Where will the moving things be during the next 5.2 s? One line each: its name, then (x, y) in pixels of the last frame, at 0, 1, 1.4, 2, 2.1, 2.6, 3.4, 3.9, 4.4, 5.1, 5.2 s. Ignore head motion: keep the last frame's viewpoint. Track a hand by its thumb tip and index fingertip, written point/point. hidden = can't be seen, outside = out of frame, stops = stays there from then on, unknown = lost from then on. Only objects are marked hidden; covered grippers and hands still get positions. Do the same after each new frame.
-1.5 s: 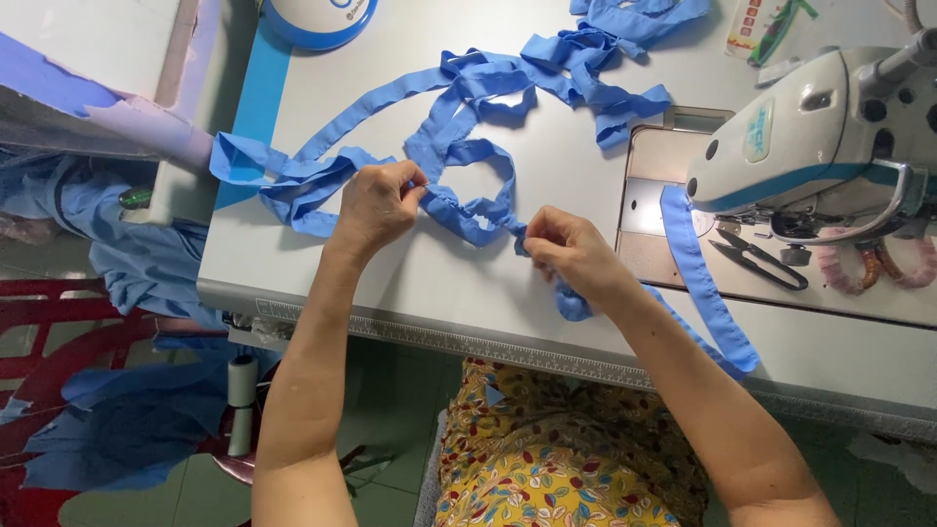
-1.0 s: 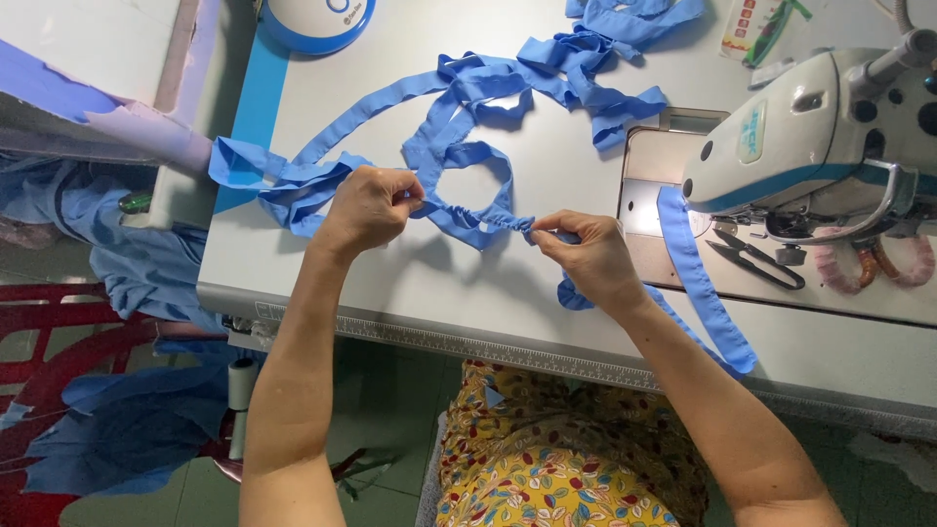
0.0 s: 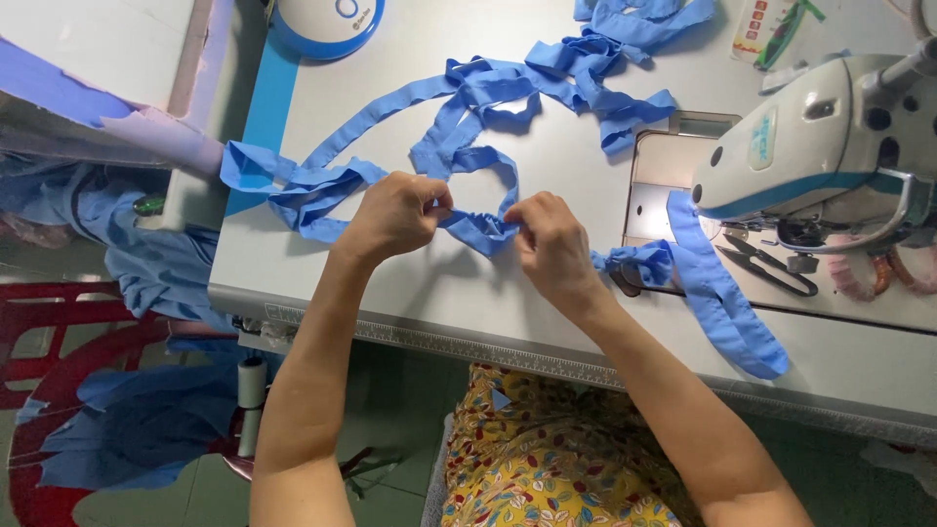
long blue fabric strip: (504, 230) (547, 244) (542, 230) (519, 226) (519, 223) (520, 232) (577, 256) (616, 270) (548, 258) (581, 275) (583, 276)
left hand: (442, 208)/(442, 217) (464, 209)/(467, 214) (448, 152)/(466, 146) (428, 198)/(417, 204) (438, 195)/(420, 214) (417, 167)/(406, 201) (432, 178)/(424, 205) (430, 158)/(424, 195) (371, 151)/(358, 186) (478, 194)/(473, 191) (474, 190)/(473, 189)
right hand: (523, 229)/(507, 218) (570, 250)/(556, 248) (562, 227)/(558, 210) (524, 231)/(518, 228) (512, 228)/(504, 222) (532, 237)/(518, 233) (597, 259)/(596, 244) (485, 213)/(473, 209) (547, 243)/(534, 241) (489, 224)/(489, 208) (488, 223)/(484, 213)

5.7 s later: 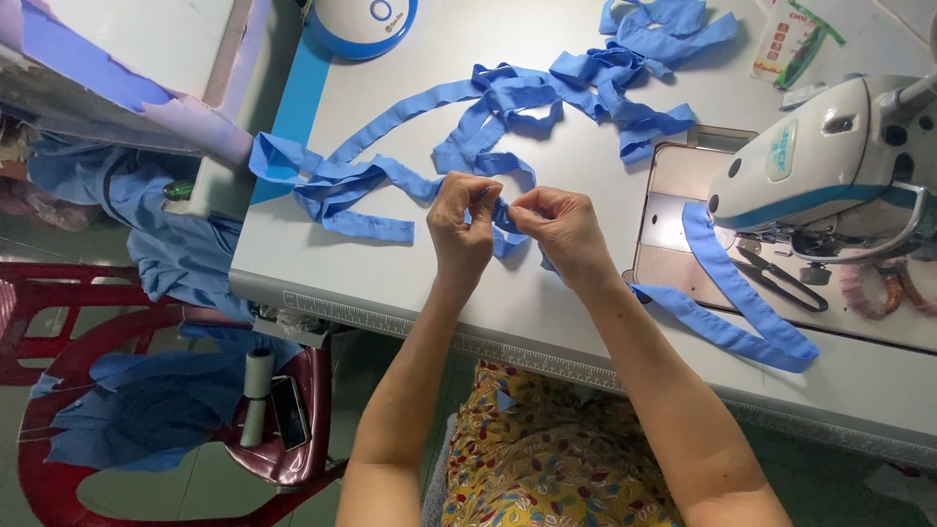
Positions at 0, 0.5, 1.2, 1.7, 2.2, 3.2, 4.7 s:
long blue fabric strip: (548, 261) (525, 227) (525, 242) (524, 245) (525, 249) (515, 227) (526, 255)
left hand: (497, 184)/(499, 189) (471, 170)/(479, 177) (471, 161)/(479, 168) (475, 172)/(479, 179) (469, 185)/(473, 189) (470, 184)/(477, 188) (444, 179)/(449, 180)
right hand: (504, 209)/(504, 211) (527, 233)/(528, 204) (534, 242)/(525, 241) (525, 237)/(526, 234) (530, 240)/(519, 237) (518, 226)/(514, 220) (536, 262)/(526, 243)

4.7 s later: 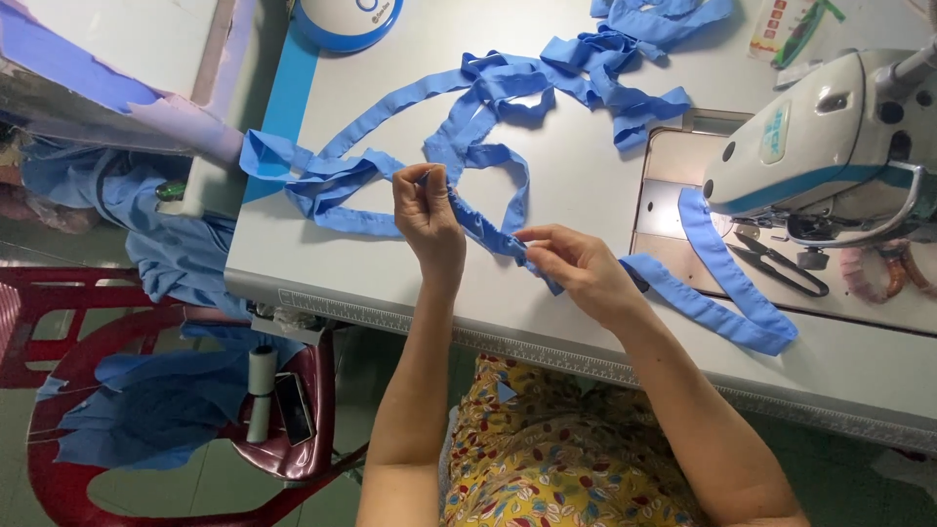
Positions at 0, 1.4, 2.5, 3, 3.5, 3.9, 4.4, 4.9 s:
long blue fabric strip: (515, 250) (522, 248) (532, 243) (556, 248) (520, 238) (533, 250) (547, 247) (527, 242)
left hand: (429, 175)/(435, 176) (431, 130)/(441, 136) (449, 148)/(459, 149) (420, 139)/(427, 146) (411, 139)/(423, 144) (405, 137)/(417, 143) (394, 130)/(405, 134) (338, 82)/(350, 100)
right hand: (525, 257)/(515, 238) (523, 258)/(526, 255) (548, 247)/(538, 239) (589, 262)/(584, 248) (521, 254)/(520, 223) (553, 267)/(553, 252) (605, 270)/(603, 268) (588, 273)/(569, 265)

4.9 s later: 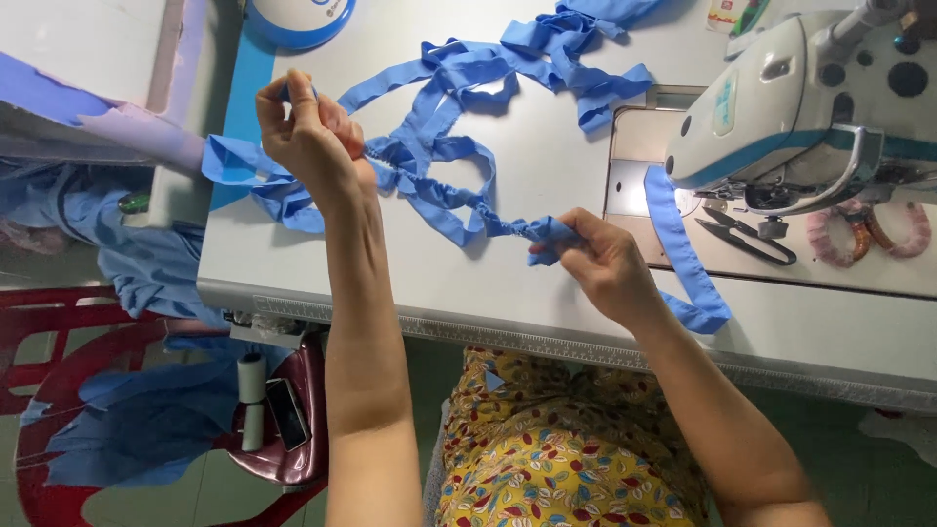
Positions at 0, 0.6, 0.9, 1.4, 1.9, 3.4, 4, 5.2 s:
long blue fabric strip: (498, 225) (464, 221) (474, 229) (504, 246) (481, 235) (514, 214) (483, 218) (473, 212)
left hand: (292, 75)/(306, 92) (259, 85)/(269, 105) (241, 78)/(250, 89) (313, 170)/(320, 177) (288, 212)/(295, 212) (282, 124)/(288, 127) (276, 122)/(284, 125) (239, 110)/(250, 122)
right hand: (561, 253)/(542, 246) (507, 242)/(500, 245) (539, 258)/(523, 246) (648, 276)/(650, 256) (557, 242)/(545, 243) (685, 274)/(669, 251) (520, 234)/(519, 234) (544, 198)/(518, 209)

